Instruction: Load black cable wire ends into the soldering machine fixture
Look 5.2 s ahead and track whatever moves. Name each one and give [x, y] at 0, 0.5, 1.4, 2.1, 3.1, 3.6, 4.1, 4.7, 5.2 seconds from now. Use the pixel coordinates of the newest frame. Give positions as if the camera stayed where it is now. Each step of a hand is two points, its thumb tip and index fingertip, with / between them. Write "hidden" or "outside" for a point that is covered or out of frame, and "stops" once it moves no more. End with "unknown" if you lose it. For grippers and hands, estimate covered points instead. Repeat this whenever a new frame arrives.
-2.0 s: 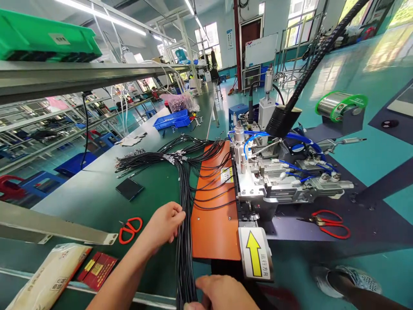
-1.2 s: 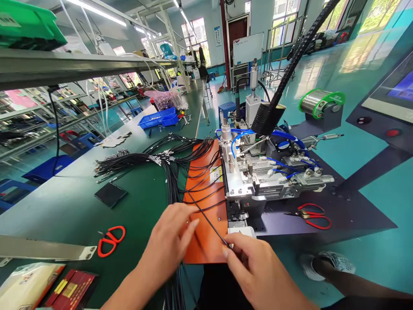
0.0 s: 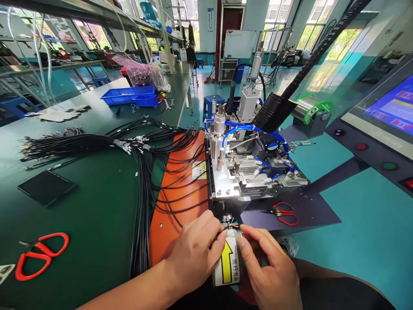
left hand: [223, 232]/[221, 241] [223, 230]/[219, 241] [223, 232]/[219, 243] [223, 233]/[220, 242] [217, 225]/[226, 219] [218, 224]/[222, 220] [214, 226]/[222, 222] stops
right hand: [244, 239]/[238, 232] [242, 245]/[235, 229] [241, 226]/[236, 229] [238, 222]/[234, 228] [235, 212]/[232, 219] stops

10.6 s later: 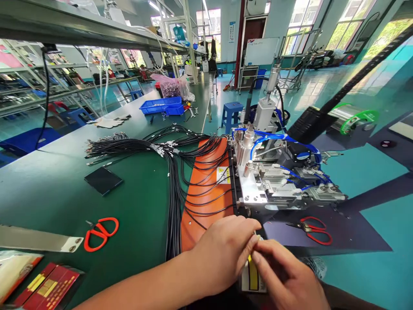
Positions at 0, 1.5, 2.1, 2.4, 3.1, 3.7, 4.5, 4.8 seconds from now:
left hand: [256, 242]/[262, 237] [248, 231]/[249, 235] stops

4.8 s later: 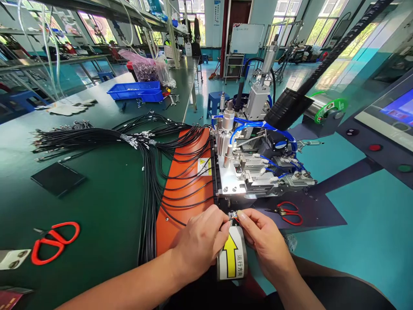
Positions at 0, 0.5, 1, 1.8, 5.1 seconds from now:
black cable: [172, 217] [173, 215] [173, 215] [172, 215] [174, 199]
left hand: [227, 224]/[228, 228] [225, 224]/[232, 221] [221, 223]/[231, 219] [222, 222]/[227, 220] [206, 226]/[223, 224]

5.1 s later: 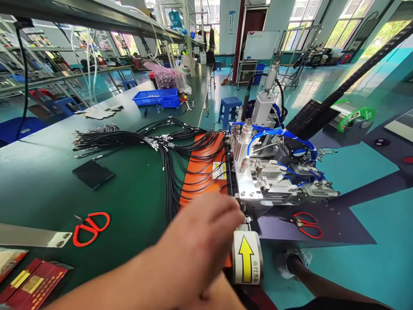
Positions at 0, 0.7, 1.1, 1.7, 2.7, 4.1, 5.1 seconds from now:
black cable: hidden [218, 248] [195, 203] [195, 207] stops
left hand: [229, 225]/[245, 225] [206, 231]/[211, 241] [242, 230]/[243, 233] [246, 224]/[242, 229] [245, 227]/[238, 236] [243, 223]/[242, 229] [243, 224]/[240, 232]

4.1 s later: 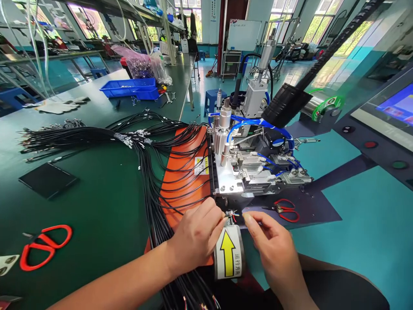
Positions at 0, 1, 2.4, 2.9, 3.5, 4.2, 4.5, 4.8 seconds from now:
right hand: [246, 218]/[242, 222] [244, 214]/[236, 214] [235, 215]/[230, 218] [234, 216]/[229, 217] [240, 221]/[237, 222] [245, 222]/[239, 216] stops

